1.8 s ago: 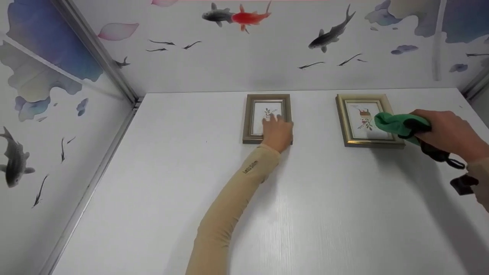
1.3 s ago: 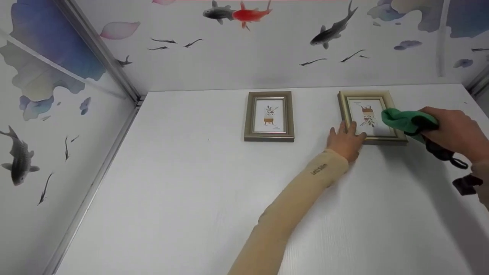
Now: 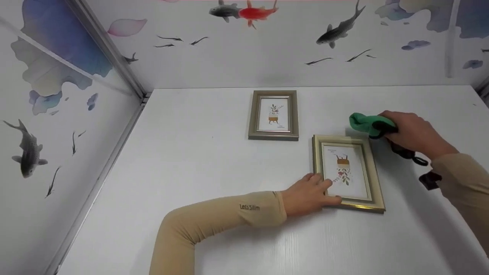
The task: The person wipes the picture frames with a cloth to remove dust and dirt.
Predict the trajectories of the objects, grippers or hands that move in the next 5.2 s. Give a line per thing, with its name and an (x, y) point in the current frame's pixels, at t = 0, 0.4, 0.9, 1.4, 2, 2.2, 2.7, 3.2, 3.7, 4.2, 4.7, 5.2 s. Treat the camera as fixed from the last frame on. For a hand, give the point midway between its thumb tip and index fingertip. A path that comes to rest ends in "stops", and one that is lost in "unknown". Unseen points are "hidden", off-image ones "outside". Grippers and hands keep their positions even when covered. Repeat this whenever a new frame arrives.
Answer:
green cloth with black trim: (376, 128) (359, 142) (325, 136) (324, 136) (323, 136) (331, 138) (377, 143) (332, 140) (347, 141) (367, 141) (382, 174) (385, 183)
right hand: (380, 131) (346, 147) (319, 142) unknown

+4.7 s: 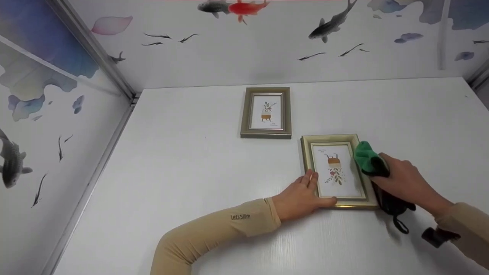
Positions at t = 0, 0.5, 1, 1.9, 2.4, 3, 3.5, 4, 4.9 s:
green cloth with black trim: (377, 170) (381, 179) (365, 138) (384, 192) (376, 161) (370, 148) (382, 182) (365, 153) (350, 156)
right hand: (374, 173) (377, 181) (365, 143) (383, 206) (369, 173) (363, 160) (373, 199) (353, 165) (345, 174)

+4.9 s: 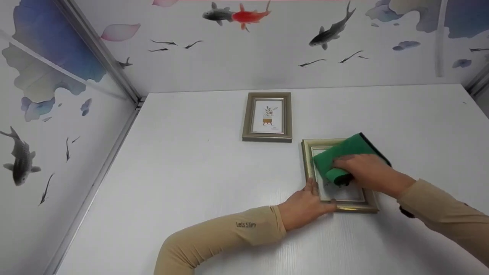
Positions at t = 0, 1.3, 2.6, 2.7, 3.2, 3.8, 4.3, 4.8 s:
green cloth with black trim: (349, 160) (372, 182) (347, 182) (362, 181) (345, 189) (373, 193) (344, 197) (389, 201)
left hand: (328, 200) (326, 200) (312, 152) (311, 152) (313, 153) (313, 152) (315, 152) (313, 149)
right hand: (344, 177) (357, 194) (340, 198) (349, 195) (336, 204) (363, 208) (339, 212) (383, 214)

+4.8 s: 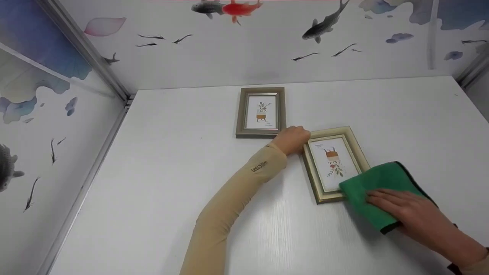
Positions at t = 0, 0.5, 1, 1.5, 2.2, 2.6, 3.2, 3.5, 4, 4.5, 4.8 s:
gold picture frame: (335, 163) (337, 157) (340, 153) stops
green cloth with black trim: (384, 195) (400, 197) (348, 213) (392, 188) (359, 210) (354, 192) (326, 155) (325, 164) (331, 173) (312, 146) (322, 163)
left hand: (308, 144) (306, 139) (308, 139) (310, 137) (308, 139) (308, 138) (309, 131) stops
right hand: (378, 209) (381, 202) (334, 213) (385, 198) (347, 212) (342, 195) (318, 157) (321, 171) (328, 179) (306, 145) (325, 161)

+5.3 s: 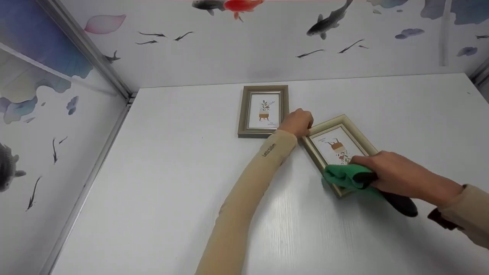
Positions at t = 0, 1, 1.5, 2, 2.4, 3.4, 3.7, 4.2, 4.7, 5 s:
gold picture frame: (345, 154) (346, 155) (347, 154) (345, 151) (345, 151) (348, 156) (349, 156) (347, 156) (353, 181) (356, 194)
green cloth with black trim: (357, 179) (326, 145) (322, 150) (326, 150) (329, 150) (373, 215) (381, 183) (387, 173) (359, 160) (332, 170)
left hand: (312, 131) (311, 130) (312, 131) (312, 132) (312, 131) (316, 130) (324, 142) (347, 189) (335, 210) (332, 223)
right hand: (362, 180) (315, 150) (310, 162) unknown

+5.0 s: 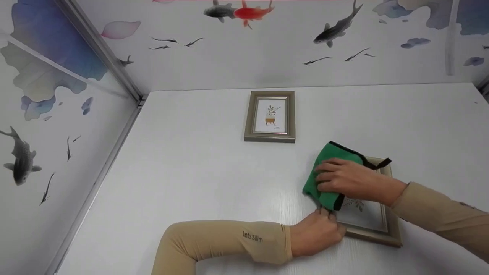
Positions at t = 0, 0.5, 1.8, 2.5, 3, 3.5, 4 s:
gold picture frame: (360, 199) (360, 200) (359, 199) (360, 198) (357, 182) (362, 132) (368, 119)
green cloth with black trim: (336, 175) (337, 135) (340, 154) (345, 156) (361, 137) (417, 132) (392, 144)
left hand: (336, 227) (337, 222) (339, 222) (339, 224) (336, 207) (347, 152) (353, 135)
right hand: (329, 186) (328, 150) (332, 163) (334, 162) (368, 136) (423, 134) (401, 147)

